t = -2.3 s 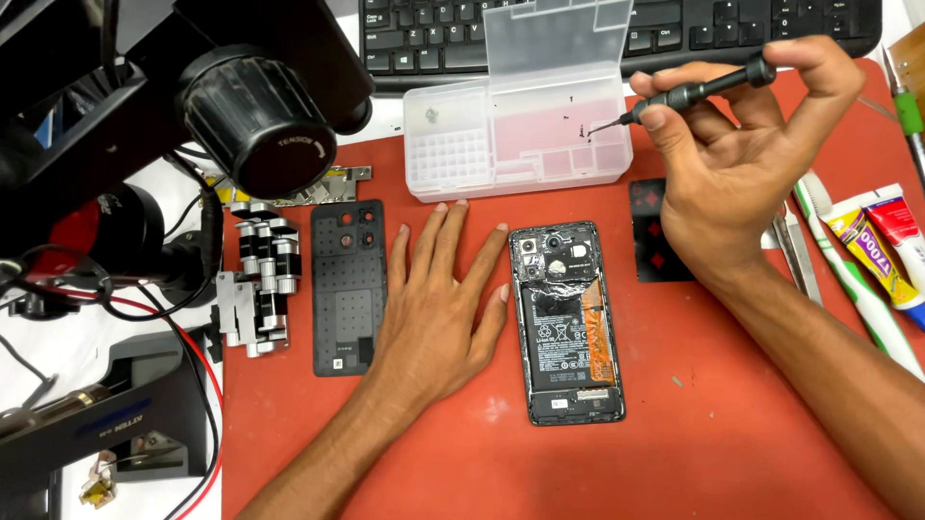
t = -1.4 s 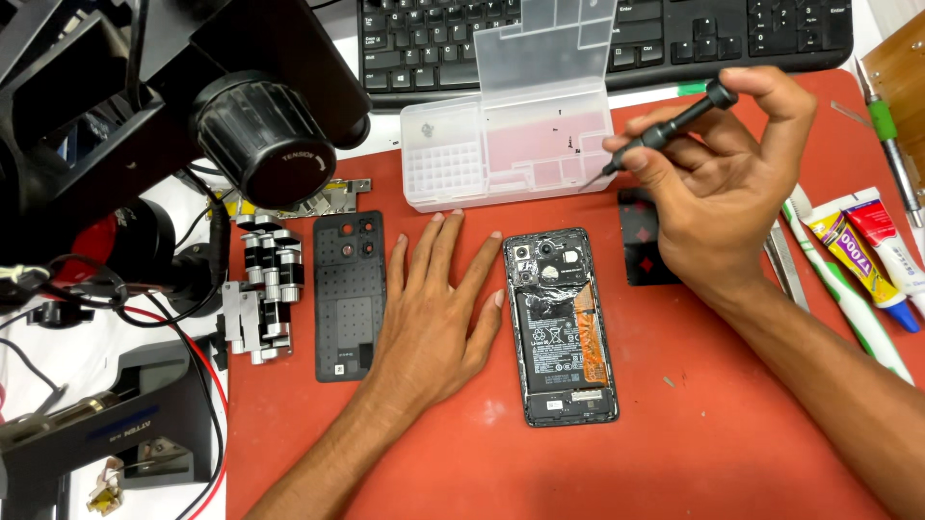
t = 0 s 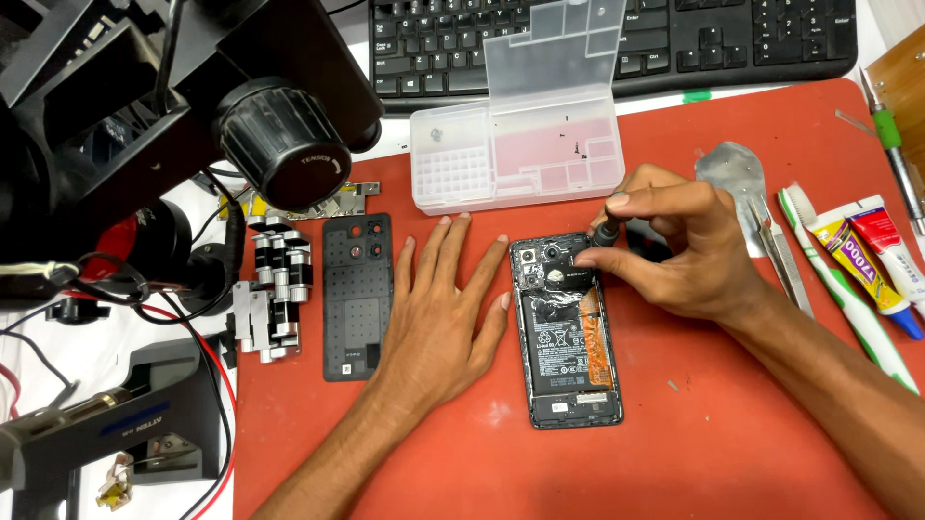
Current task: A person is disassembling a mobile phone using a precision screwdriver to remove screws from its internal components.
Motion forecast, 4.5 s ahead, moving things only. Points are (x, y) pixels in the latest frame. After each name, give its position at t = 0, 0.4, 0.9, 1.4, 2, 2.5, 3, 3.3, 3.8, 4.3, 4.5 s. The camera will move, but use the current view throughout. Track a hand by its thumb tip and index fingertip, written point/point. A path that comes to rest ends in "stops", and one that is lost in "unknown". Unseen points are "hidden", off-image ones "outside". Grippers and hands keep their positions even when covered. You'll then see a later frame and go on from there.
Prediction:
right hand: (580, 266)/(625, 204) (606, 246)/(618, 209) (600, 256)/(612, 220) (595, 260)/(609, 219) (599, 258)/(599, 214) (600, 252)/(606, 211) (600, 255)/(622, 201) (602, 256)/(615, 207) (608, 250)/(628, 209) (597, 264)/(628, 215) (580, 271)/(623, 220)

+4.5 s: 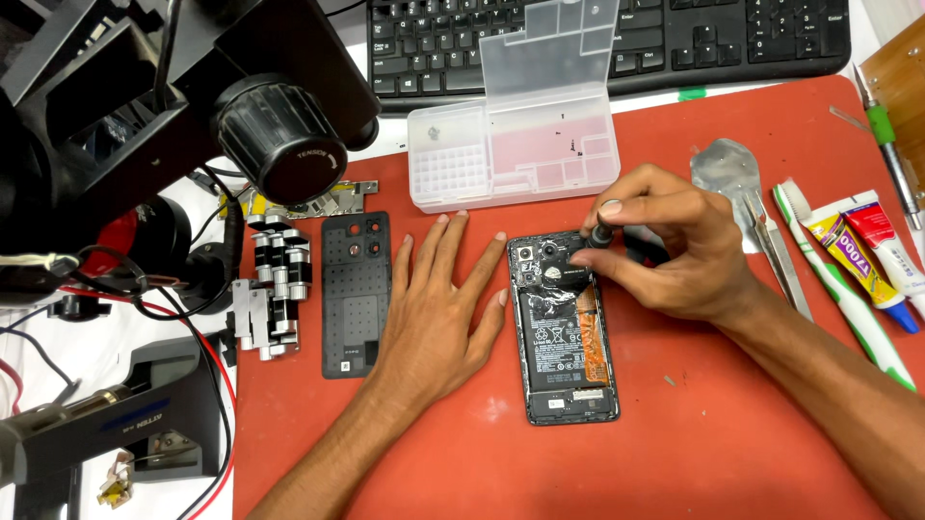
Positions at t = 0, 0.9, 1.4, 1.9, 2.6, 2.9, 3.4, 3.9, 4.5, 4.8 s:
black precision screwdriver: (601, 234) (600, 234) (605, 231) (603, 230) (607, 212) (605, 223) stops
right hand: (576, 267)/(617, 216) (580, 265)/(618, 216) (577, 267)/(623, 212) (574, 269)/(620, 205) (603, 229)/(619, 179) (588, 241)/(617, 189) (593, 248)/(615, 193) (582, 263)/(613, 204) (579, 256)/(610, 203) (574, 265)/(615, 205)

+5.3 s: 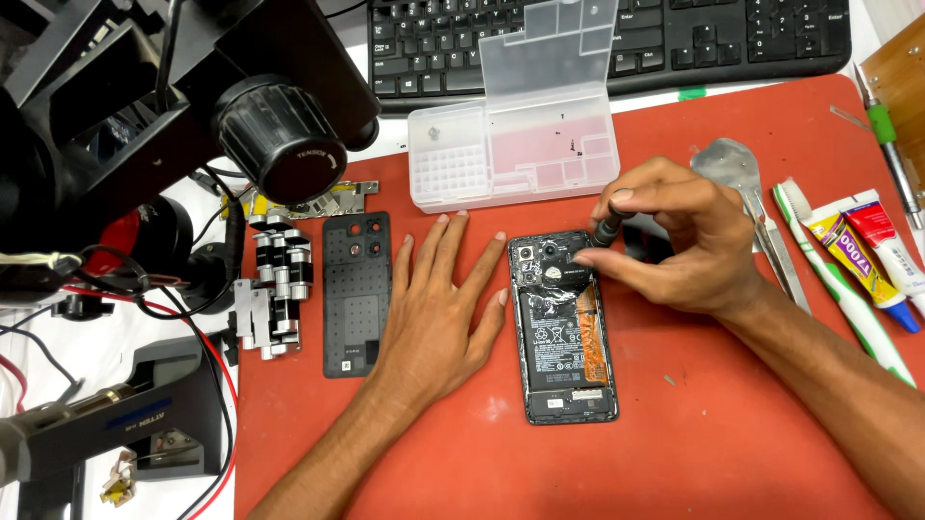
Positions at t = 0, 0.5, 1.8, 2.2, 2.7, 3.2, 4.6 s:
black precision screwdriver: (608, 227) (608, 216) (656, 120) (660, 124) (672, 121) (621, 180) (593, 241)
left hand: (502, 293)/(503, 234) (503, 293)/(502, 233) (501, 294)/(502, 235) (502, 293)/(504, 234) (502, 293)/(503, 234) (513, 295)/(503, 234) (538, 398)/(528, 233)
right hand: (578, 264)/(626, 202) (594, 238)/(619, 184) (621, 128)/(721, 91) (627, 131)/(723, 97) (640, 127)/(741, 93) (602, 195)/(657, 133) (567, 255)/(544, 215)

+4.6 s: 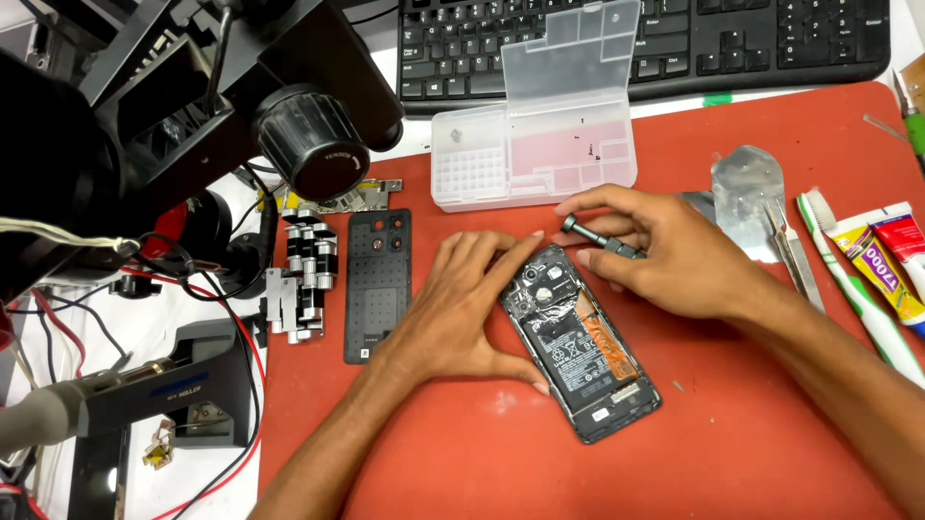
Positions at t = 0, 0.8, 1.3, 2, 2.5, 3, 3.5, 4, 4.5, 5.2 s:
black precision screwdriver: (610, 244) (644, 270) (637, 248) (639, 246) (634, 182) (608, 195) (596, 209) (596, 215) (585, 234) (582, 239)
opened smartphone with exposed battery: (578, 344) (569, 325) (561, 290) (567, 328) (567, 328) (570, 344) (574, 353) stops
left hand: (548, 394)/(545, 234) (551, 364)/(530, 267) (562, 345)/(497, 294) (535, 322)/(503, 337) (537, 338)/(541, 230) (537, 362)/(547, 245) (537, 374)/(551, 265) (541, 373)/(550, 263) (542, 324)/(532, 254) (542, 324)/(534, 256)
right hand: (583, 256)/(562, 216) (602, 325)/(596, 280) (614, 327)/(596, 226) (609, 287)/(572, 234) (630, 176)/(635, 133) (586, 207)/(639, 154) (574, 227)/(621, 174) (572, 238)/(616, 189) (567, 263)/(602, 210) (563, 270)/(599, 219)

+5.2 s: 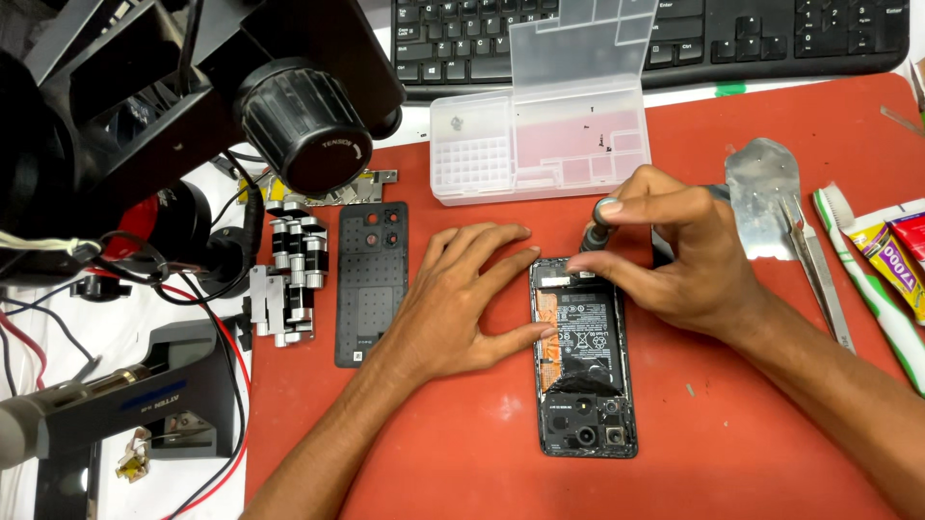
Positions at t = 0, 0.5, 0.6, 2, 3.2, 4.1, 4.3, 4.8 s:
right hand: (573, 268)/(617, 215) (592, 267)/(613, 216) (583, 284)/(614, 224) (592, 263)/(600, 213) (595, 257)/(597, 217) (596, 250)/(596, 217) (587, 271)/(592, 214) (587, 269)/(596, 212)

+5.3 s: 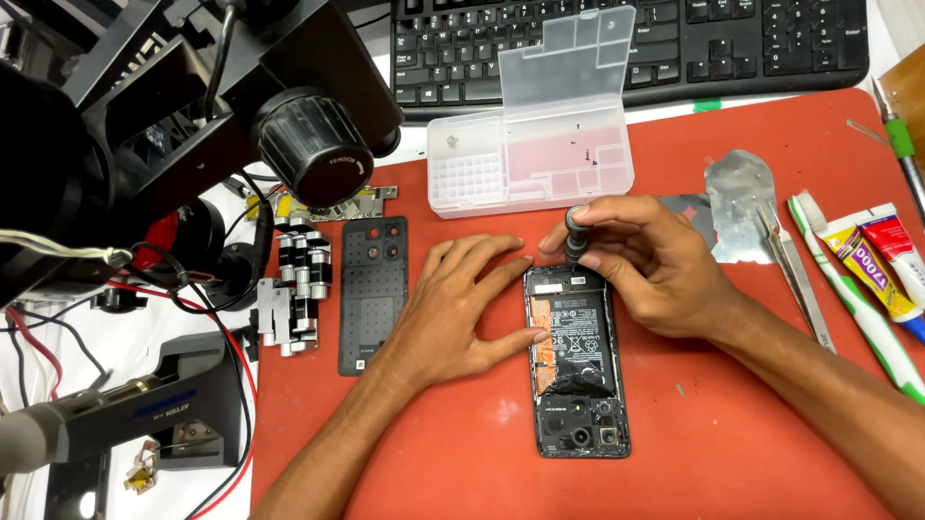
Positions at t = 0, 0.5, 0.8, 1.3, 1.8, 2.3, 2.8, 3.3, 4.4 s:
black precision screwdriver: (575, 241) (583, 231) (582, 232) (604, 205) (678, 124) (673, 128) (645, 156) (576, 227) (562, 245)
left hand: (545, 332)/(533, 261) (545, 332)/(533, 261) (545, 331)/(533, 262) (545, 332)/(533, 263) (544, 333)/(533, 263) (546, 333)/(532, 263) (544, 333)/(531, 262) (544, 340)/(531, 268) (551, 351)/(534, 260)
right hand: (586, 254)/(579, 222) (591, 246)/(597, 205) (590, 248)/(595, 207) (601, 225)/(635, 170) (658, 128)/(757, 99) (652, 136)/(741, 102) (625, 167)/(709, 122) (568, 251)/(592, 196) (576, 258)/(575, 233)

